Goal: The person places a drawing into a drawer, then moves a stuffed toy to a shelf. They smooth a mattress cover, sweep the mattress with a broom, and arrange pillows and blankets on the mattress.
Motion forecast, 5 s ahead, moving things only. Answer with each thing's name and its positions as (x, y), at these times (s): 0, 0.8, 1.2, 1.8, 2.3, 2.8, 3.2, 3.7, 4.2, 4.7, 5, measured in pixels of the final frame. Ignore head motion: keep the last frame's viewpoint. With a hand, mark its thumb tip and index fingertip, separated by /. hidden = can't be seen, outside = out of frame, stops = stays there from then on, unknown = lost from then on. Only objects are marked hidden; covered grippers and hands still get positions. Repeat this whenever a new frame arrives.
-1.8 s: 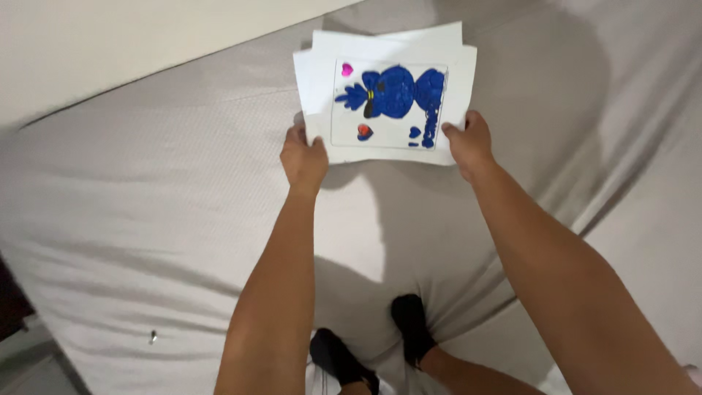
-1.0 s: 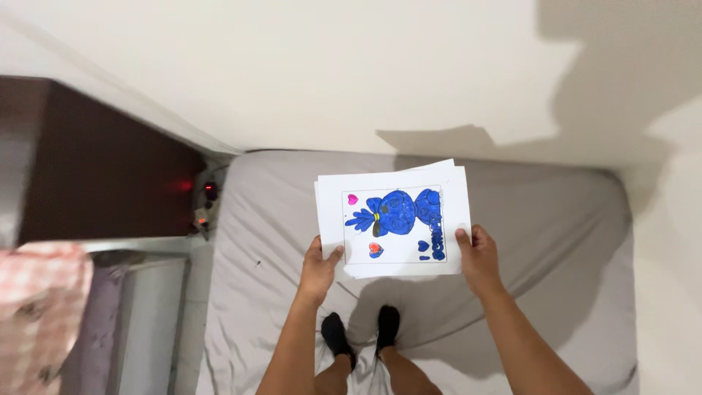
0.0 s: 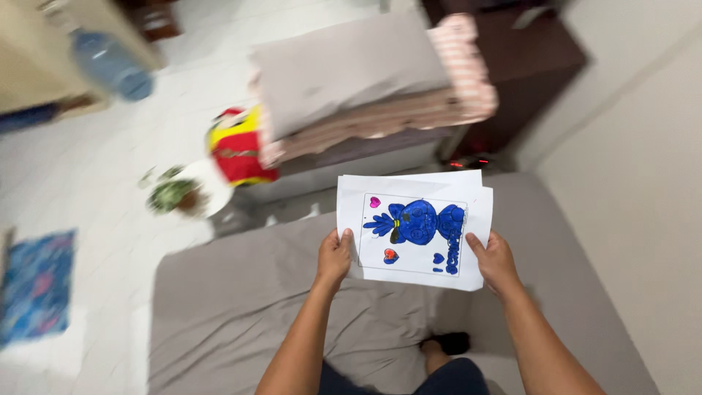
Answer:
stack of papers with blue drawing: (412, 230) (167, 239) (131, 200) (84, 155) (66, 118) (42, 68) (62, 30) (125, 23) (139, 4) outside outside
left hand: (349, 229)/(356, 232) (103, 282)/(115, 277) (76, 243)/(87, 241) (29, 193)/(38, 192) (8, 142)/(21, 141) outside (18, 52)/(25, 49) (79, 42)/(90, 43) outside outside outside
right hand: (468, 234)/(463, 232) (213, 217)/(215, 209) (172, 175)/(171, 168) (122, 134)/(124, 128) (107, 106)/(115, 103) (84, 65)/(94, 65) (96, 37)/(103, 43) (133, 34)/(145, 28) (157, 5)/(170, 2) outside outside

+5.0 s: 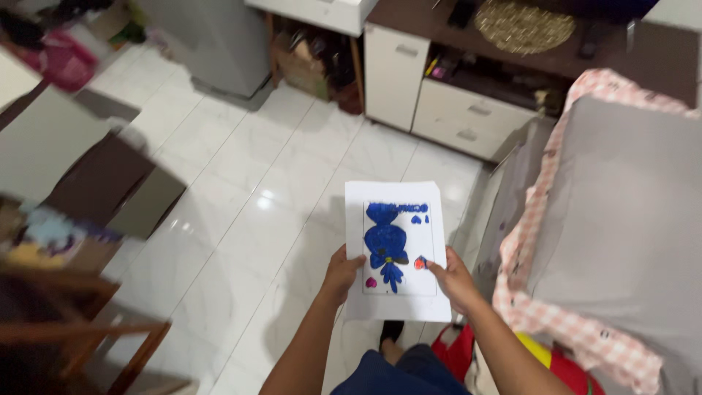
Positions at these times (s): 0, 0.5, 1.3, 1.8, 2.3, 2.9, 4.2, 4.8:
stack of papers with blue drawing: (396, 250) (431, 173) (436, 138) (422, 149) (420, 161) (385, 122) (349, 117) hidden
white cabinet door: (393, 77) (393, 77) (393, 77) (393, 77) (389, 70) (347, 49) (303, 56) (303, 56)
left hand: (364, 256)/(366, 244) (395, 172)/(394, 163) (403, 107)/(406, 103) (405, 117)/(415, 104) (393, 115)/(395, 107) (330, 103)/(332, 86) (336, 111)/(335, 112) (304, 103)/(303, 95)
right hand: (427, 262)/(427, 251) (456, 190)/(459, 183) (449, 153)/(452, 152) (435, 159)/(439, 160) (432, 171)/(434, 171) (393, 134)/(396, 131) (362, 124)/(361, 129) (339, 135)/(338, 137)

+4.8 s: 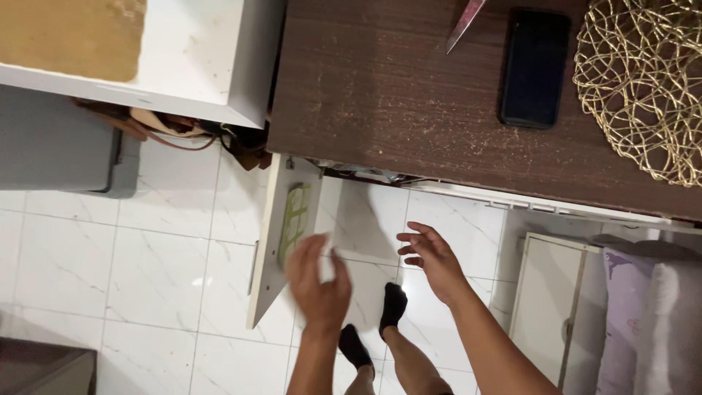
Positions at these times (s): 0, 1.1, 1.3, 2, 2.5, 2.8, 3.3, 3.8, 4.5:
white cabinet door: (283, 236) (449, 145) (437, 148) (437, 148) (437, 148) hidden hidden hidden hidden
left hand: (330, 251)/(322, 236) (534, 229)/(538, 194) (551, 229)/(565, 185) outside outside outside outside outside outside
right hand: (414, 240)/(408, 226) (552, 219)/(577, 195) (571, 223)/(582, 193) outside outside outside outside outside outside

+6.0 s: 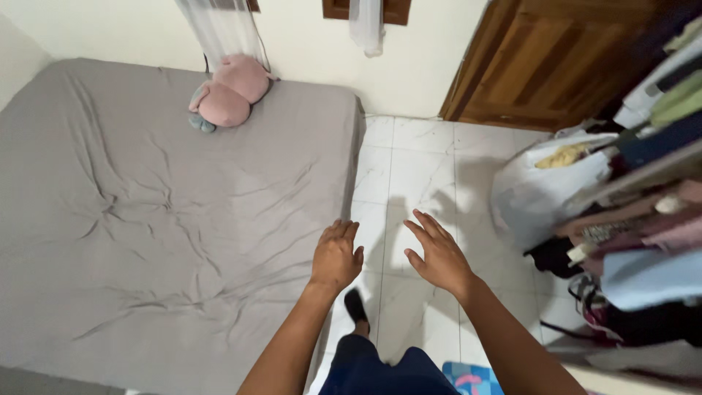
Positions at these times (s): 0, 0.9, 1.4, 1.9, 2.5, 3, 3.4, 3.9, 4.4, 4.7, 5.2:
pink plush elephant with gray bow: (231, 92) (231, 92) (231, 92) (231, 92) (169, 137) (157, 137) (170, 138) (184, 146) (200, 170) (183, 214) (99, 331)
left hand: (359, 250)/(355, 224) (304, 119)/(296, 107) (274, 110)/(265, 104) (226, 103)/(219, 102) (204, 136)/(198, 136) (203, 147)/(204, 156) (182, 151)/(189, 154) (208, 150)/(203, 166) (245, 168)/(233, 200) (222, 201)/(215, 249) (151, 308)/(158, 363)
right hand: (407, 252)/(407, 222) (341, 104)/(337, 91) (302, 97)/(297, 89) (253, 88)/(254, 88) (195, 116)/(196, 114) (171, 128)/(172, 130) (190, 108)/(194, 119) (185, 97)/(185, 106) (190, 156)/(162, 180) (172, 209)/(157, 228) (95, 307)/(86, 328)

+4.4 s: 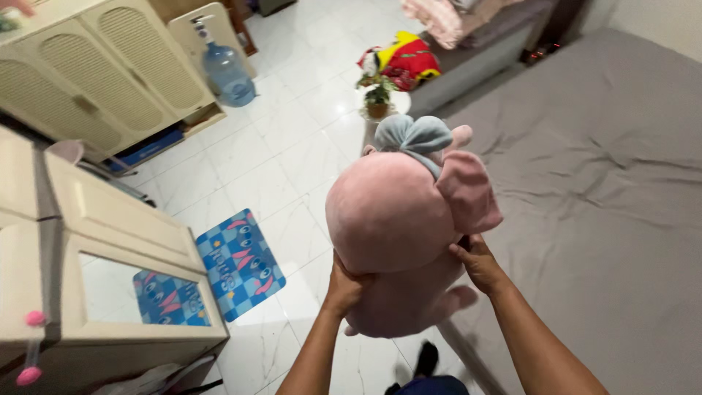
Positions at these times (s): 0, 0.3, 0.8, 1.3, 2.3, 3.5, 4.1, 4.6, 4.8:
pink plush elephant with gray bow: (404, 233) (369, 195) (343, 126) (305, 73) outside outside outside outside outside
left hand: (379, 277)/(356, 238) (347, 220)/(322, 192) (327, 141)/(304, 133) (278, 72)/(264, 70) outside outside outside outside outside
right hand: (448, 246)/(455, 217) (408, 201)/(409, 187) (376, 128)/(375, 123) (342, 83)/(343, 80) outside outside outside outside outside

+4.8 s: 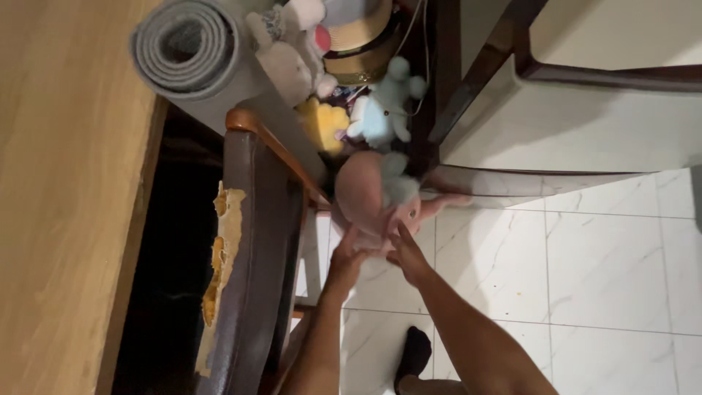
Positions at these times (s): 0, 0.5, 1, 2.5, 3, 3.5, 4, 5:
pink plush elephant with gray bow: (375, 200) (393, 183) (393, 183) hidden hidden hidden hidden hidden
left hand: (367, 253)/(358, 223) (409, 296)/(407, 264) outside outside outside outside outside outside
right hand: (393, 234)/(400, 220) (452, 282)/(463, 247) outside outside unknown

